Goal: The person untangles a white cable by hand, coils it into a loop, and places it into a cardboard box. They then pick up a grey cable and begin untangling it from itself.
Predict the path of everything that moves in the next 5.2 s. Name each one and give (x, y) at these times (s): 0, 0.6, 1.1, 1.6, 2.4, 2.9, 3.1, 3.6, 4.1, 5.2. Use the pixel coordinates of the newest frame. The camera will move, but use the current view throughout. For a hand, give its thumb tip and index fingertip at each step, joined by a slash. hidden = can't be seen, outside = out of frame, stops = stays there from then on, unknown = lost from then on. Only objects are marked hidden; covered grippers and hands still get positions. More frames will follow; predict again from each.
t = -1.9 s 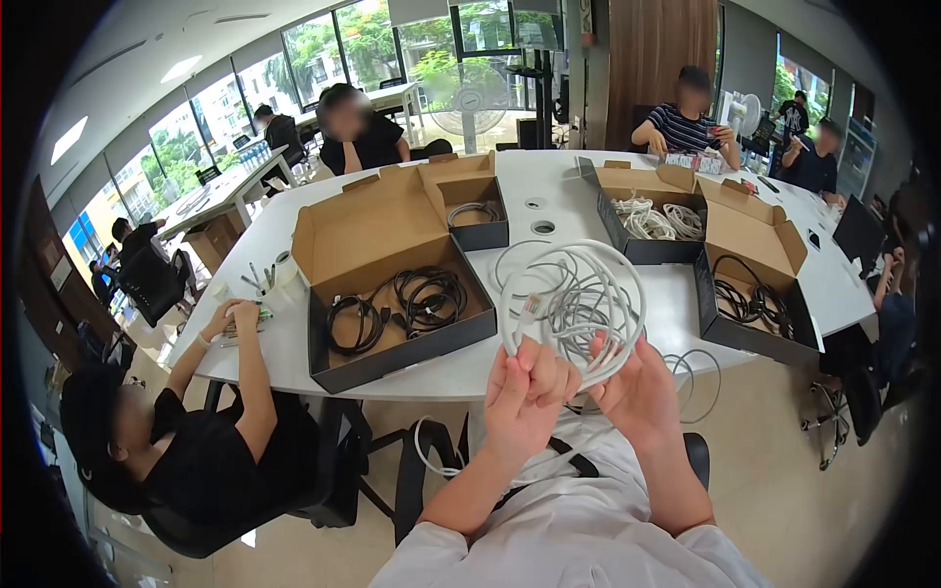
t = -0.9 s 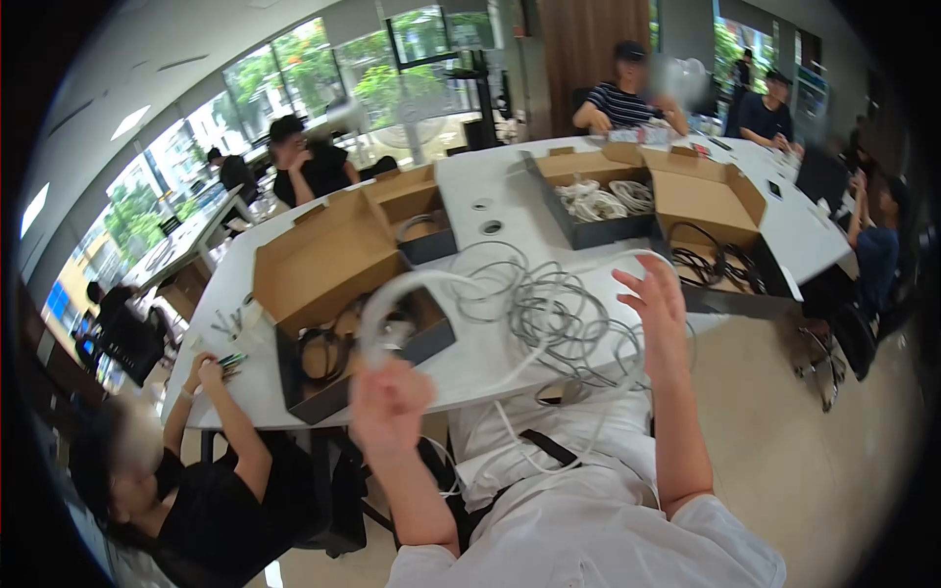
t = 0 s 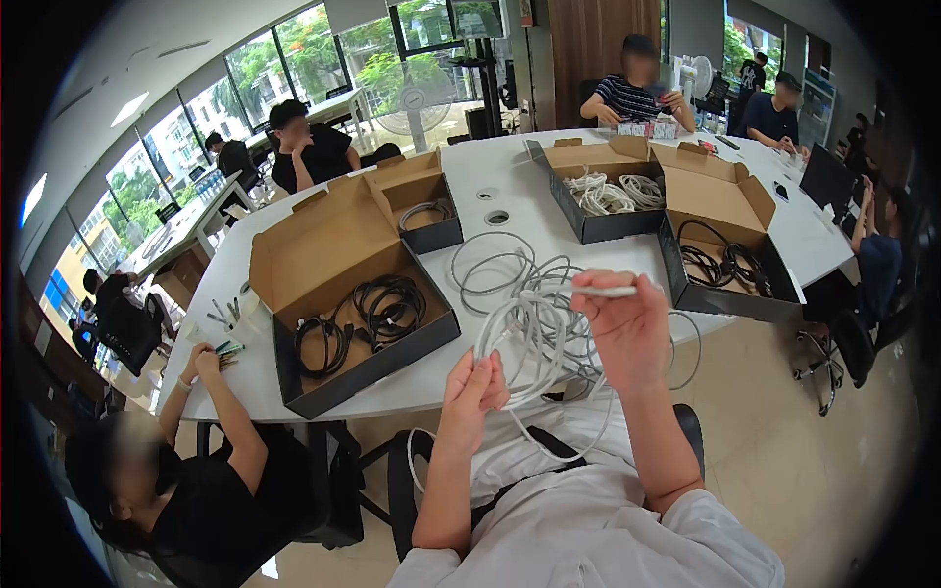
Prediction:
long white cable: (529, 344) (489, 335) (490, 340) (528, 357) (551, 391) (547, 372) (549, 374) (577, 373) (569, 366) (607, 349)
left hand: (485, 358)/(501, 367) (433, 352)/(453, 365) (435, 378)/(458, 390) (462, 381)/(499, 397) (476, 375)/(493, 397) (529, 370)/(524, 334) (527, 368)/(527, 343) (434, 339)/(440, 331) (452, 347)/(456, 336) (495, 495)/(465, 391)
right hand: (649, 276)/(598, 284) (489, 397)/(488, 380) (542, 363)/(509, 344) (576, 312)/(565, 350) (595, 338)/(551, 338) (557, 390)/(541, 373) (561, 392)/(546, 370) (603, 354)/(591, 353) (602, 340)/(598, 346) (638, 338)/(625, 332)

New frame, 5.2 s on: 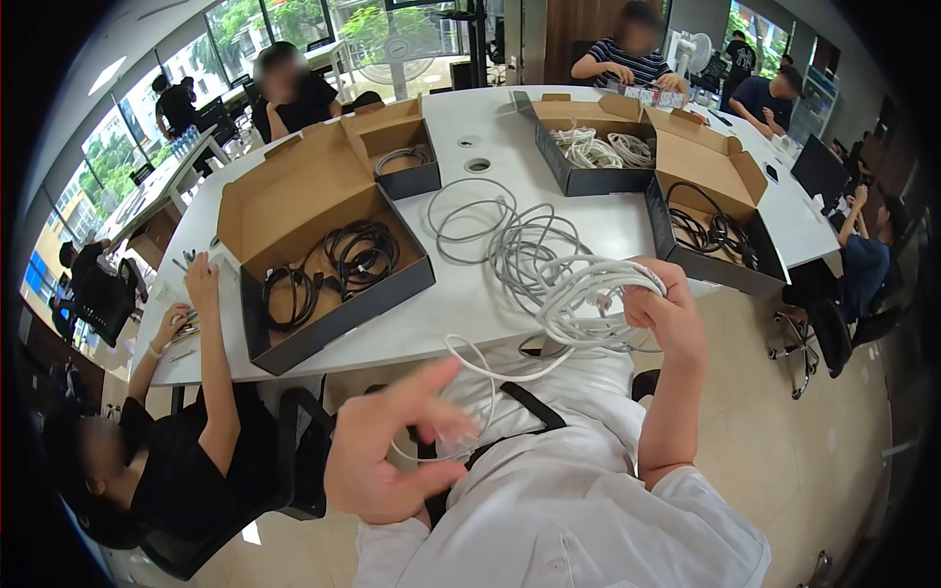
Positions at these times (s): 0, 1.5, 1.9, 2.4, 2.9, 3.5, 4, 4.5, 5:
long white cable: (597, 303) (411, 227) (513, 277) (527, 286) (519, 284) (536, 298) (547, 317) (636, 263) (570, 343)
left hand: (475, 462)/(443, 341) (359, 270)/(383, 295) (507, 323)/(486, 322) (547, 363)/(512, 335) (539, 340)/(514, 328) (563, 371)/(559, 335) (488, 285)/(521, 312) (532, 359)/(511, 334) (462, 320)/(483, 286)
right hand: (630, 293)/(617, 285) (595, 298)/(590, 326) (616, 250)/(571, 240) (603, 249)/(577, 237) (583, 269)/(564, 247) (577, 272)/(560, 252) (580, 278)/(549, 259) (702, 219)/(690, 226) (617, 279)/(623, 301)

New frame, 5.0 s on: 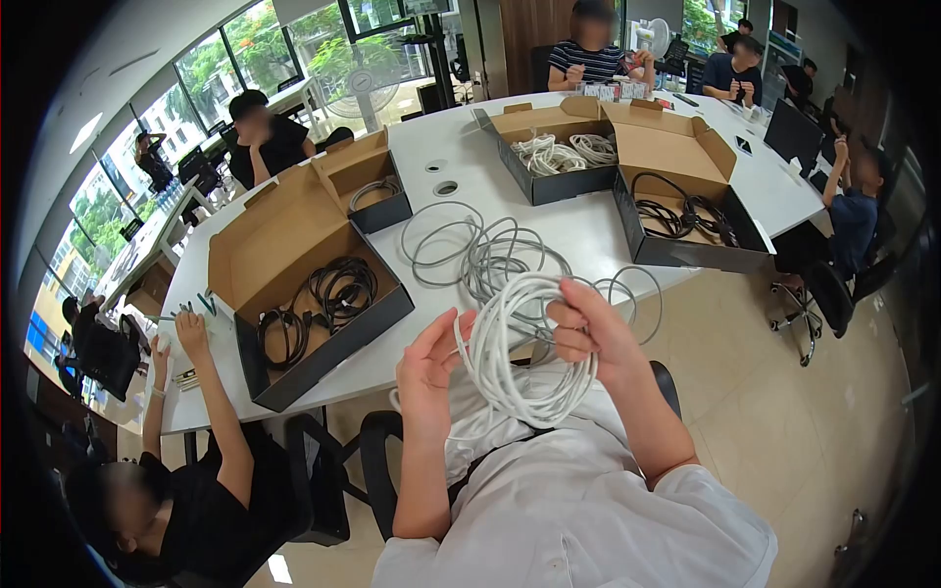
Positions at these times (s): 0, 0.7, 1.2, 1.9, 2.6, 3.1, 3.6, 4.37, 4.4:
long white cable: (529, 350) (479, 385) (476, 377) (573, 279) (534, 338) (520, 336) (483, 325) (525, 327) (526, 332)
left hand: (422, 341)/(443, 307) (432, 379)/(441, 324) (436, 365)/(440, 322) (442, 381)/(436, 376) (497, 369)/(511, 327) (462, 329)/(482, 334) (411, 322)/(427, 328) (461, 325)/(476, 337) (464, 327)/(480, 338)
right hand: (569, 282)/(579, 303) (506, 369)/(491, 291) (493, 342)/(495, 313) (631, 244)/(612, 246) (563, 296)/(555, 296) (563, 297)/(553, 285) (637, 284)/(598, 257) (565, 330)/(566, 255) (565, 335)/(559, 255)

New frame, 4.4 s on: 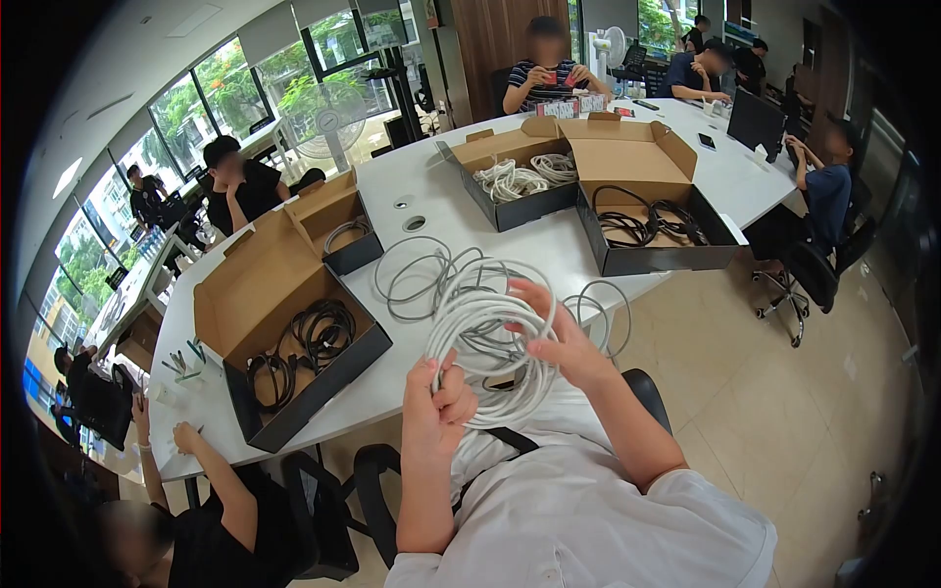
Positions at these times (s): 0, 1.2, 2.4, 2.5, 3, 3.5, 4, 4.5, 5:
long white cable: (490, 357) (423, 374) (438, 346) (440, 344) (467, 341) (479, 338) (505, 346) (492, 340) (550, 369)
left hand: (431, 359)/(446, 368) (351, 368)/(362, 378) (442, 387)/(430, 373) (442, 397)/(411, 377) (418, 390)/(414, 363) (434, 364)/(446, 366) (514, 394)/(502, 372) (445, 376)/(452, 359) (565, 415)/(555, 413)
right hand: (527, 357)/(517, 280) (530, 318)/(526, 308) (483, 420)/(446, 345) (500, 411)/(447, 361) (500, 403)/(475, 381) (510, 362)/(556, 305) (502, 356)/(505, 343) (511, 363)/(510, 338) (508, 360)/(496, 367)

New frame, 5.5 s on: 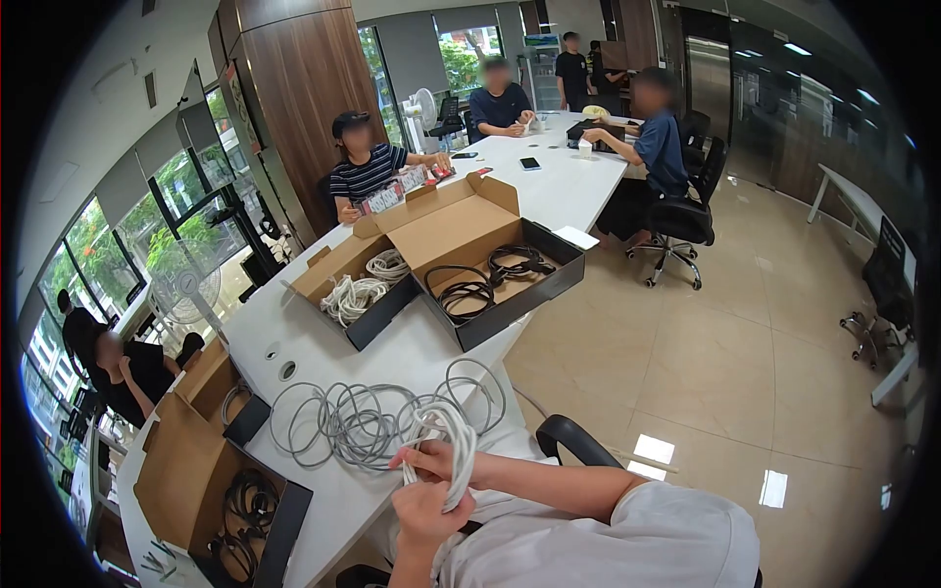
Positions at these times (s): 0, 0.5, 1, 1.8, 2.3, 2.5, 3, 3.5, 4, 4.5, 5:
long white cable: (440, 453) (363, 478) (377, 404) (343, 338) (358, 329) (361, 338) (386, 333) (400, 337) (355, 367) (238, 324) (365, 251)
left hand: (462, 490)/(450, 494) (323, 518)/(348, 505) (336, 431)/(363, 449) (316, 377)/(333, 354) (334, 356)/(356, 366) (358, 380)/(352, 381) (383, 386)/(393, 376) (399, 367)/(398, 362) (346, 376)/(337, 372) (238, 323)/(235, 322) (346, 254)/(345, 245)
right hand: (403, 449)/(393, 467) (460, 493)/(426, 499) (423, 441)/(418, 441) (369, 337)/(366, 344) (363, 316)/(360, 327) (368, 315)/(367, 328) (405, 330)/(406, 341) (407, 347)/(412, 350) (377, 371)/(372, 349) (446, 308)/(439, 301) (467, 293)/(461, 287)

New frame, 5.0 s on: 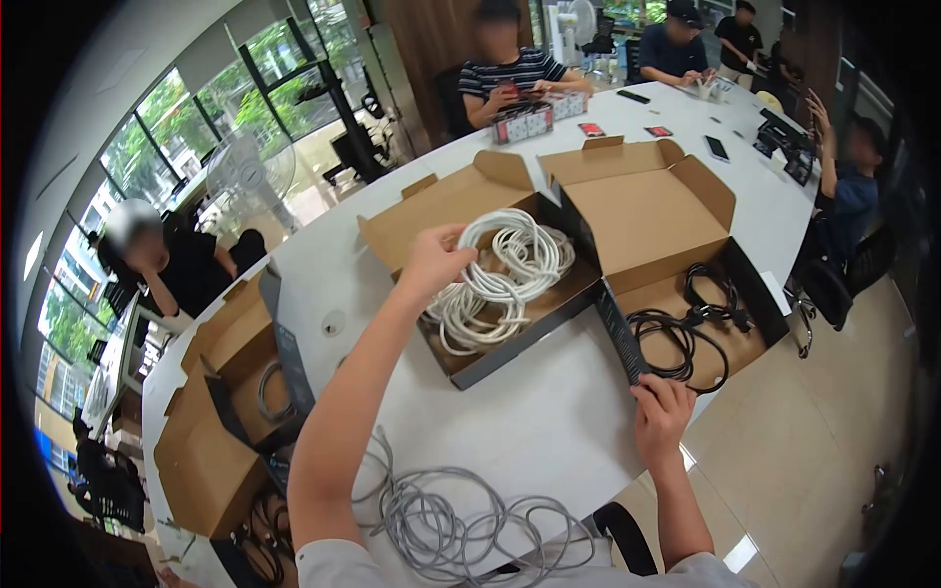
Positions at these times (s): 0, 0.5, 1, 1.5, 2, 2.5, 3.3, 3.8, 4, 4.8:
long white cable: (507, 256) (533, 259) stops
long tangled grey cable: (448, 522) (448, 522) (448, 522) (448, 522) (361, 517) (245, 498) (291, 504) (333, 488) (296, 473) (301, 507)
left hand: (474, 254)/(474, 230) (524, 240)/(499, 204) (574, 282)/(536, 222) (445, 576)/(427, 496) (254, 509)/(243, 485) (168, 492)/(153, 472) (202, 486)/(182, 439) (247, 520)/(237, 451) (264, 470)/(217, 427) (139, 526)/(161, 526)
right hand: (643, 397)/(641, 391) (638, 404)/(634, 396) (639, 398)/(629, 392) (548, 524)/(548, 478) (544, 480)/(535, 469) (698, 309)/(697, 301) (348, 499)/(308, 439) (316, 412)/(319, 412) (275, 415)/(275, 413) (498, 204)/(481, 194)

